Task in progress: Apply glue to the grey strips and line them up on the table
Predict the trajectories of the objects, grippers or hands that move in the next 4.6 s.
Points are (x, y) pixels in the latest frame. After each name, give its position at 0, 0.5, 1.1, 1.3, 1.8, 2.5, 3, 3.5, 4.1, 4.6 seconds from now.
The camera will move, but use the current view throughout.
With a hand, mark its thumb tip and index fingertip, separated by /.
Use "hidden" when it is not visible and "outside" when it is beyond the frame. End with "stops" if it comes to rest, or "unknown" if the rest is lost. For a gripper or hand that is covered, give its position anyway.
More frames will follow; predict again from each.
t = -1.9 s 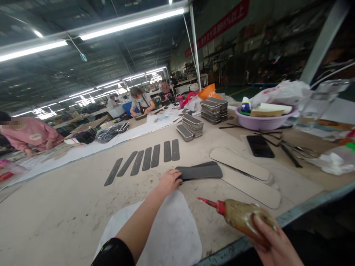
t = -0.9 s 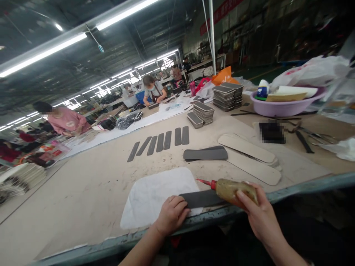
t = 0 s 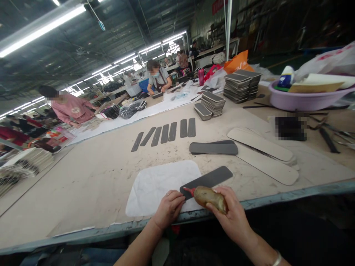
glue bottle with red nozzle: (209, 198) (220, 194) (252, 184) (237, 190) (207, 199) (238, 197) (239, 195) (248, 188) (257, 182) (243, 194)
right hand: (211, 203)/(214, 193) (222, 199)/(225, 189) (251, 186)/(262, 179) (237, 193)/(245, 184) (209, 203)/(213, 193) (239, 200)/(245, 191) (241, 199)/(248, 190) (247, 192)/(256, 183) (257, 184)/(267, 177) (245, 197)/(251, 187)

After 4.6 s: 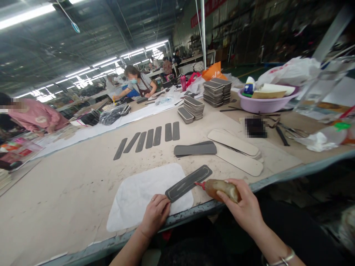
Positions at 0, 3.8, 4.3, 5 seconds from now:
grey rounded strip: (189, 183) (197, 125) stops
grey rounded strip: hidden (200, 147) (195, 169) (192, 184)
left hand: (169, 204)/(172, 203) (188, 151)/(187, 152) (184, 182)/(183, 184) (173, 209)/(176, 203)

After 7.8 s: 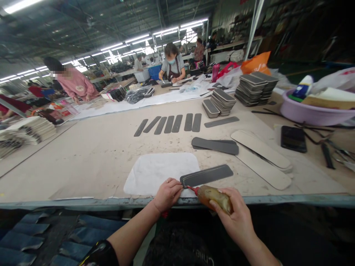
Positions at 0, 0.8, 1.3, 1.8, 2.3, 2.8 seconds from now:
glue bottle with red nozzle: (213, 199) (238, 193) (246, 188) (239, 189) (255, 182) (265, 193)
right hand: (215, 201)/(220, 192) (239, 196)/(247, 189) (245, 191)/(254, 185) (243, 190)/(251, 184) (256, 183)/(267, 179) (264, 194)/(276, 190)

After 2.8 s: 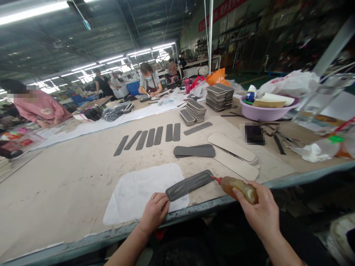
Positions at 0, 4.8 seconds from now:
grey rounded strip: (189, 185) (110, 151)
left hand: (168, 202)/(171, 201) (150, 151)/(151, 150)

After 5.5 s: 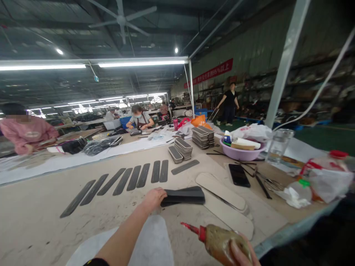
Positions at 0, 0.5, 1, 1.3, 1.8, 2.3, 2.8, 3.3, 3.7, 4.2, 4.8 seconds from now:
glue bottle with red nozzle: hidden (223, 250) outside outside (191, 265) (224, 247) (204, 262) outside outside (230, 255) (210, 258)
grey rounded strip: (183, 193) (179, 237) (180, 253) (178, 246) stops
left hand: (167, 193)/(168, 197) outside outside outside outside outside outside outside outside outside outside

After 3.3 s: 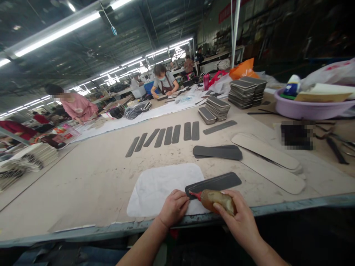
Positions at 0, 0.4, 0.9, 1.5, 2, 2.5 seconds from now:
glue bottle with red nozzle: (215, 202) (233, 204) (272, 198) (247, 196) (269, 190) (277, 197)
right hand: (219, 203)/(223, 194) (234, 207)/(240, 197) (273, 199)/(284, 192) (248, 199)/(255, 191) (270, 190)/(281, 184) (279, 198)/(290, 192)

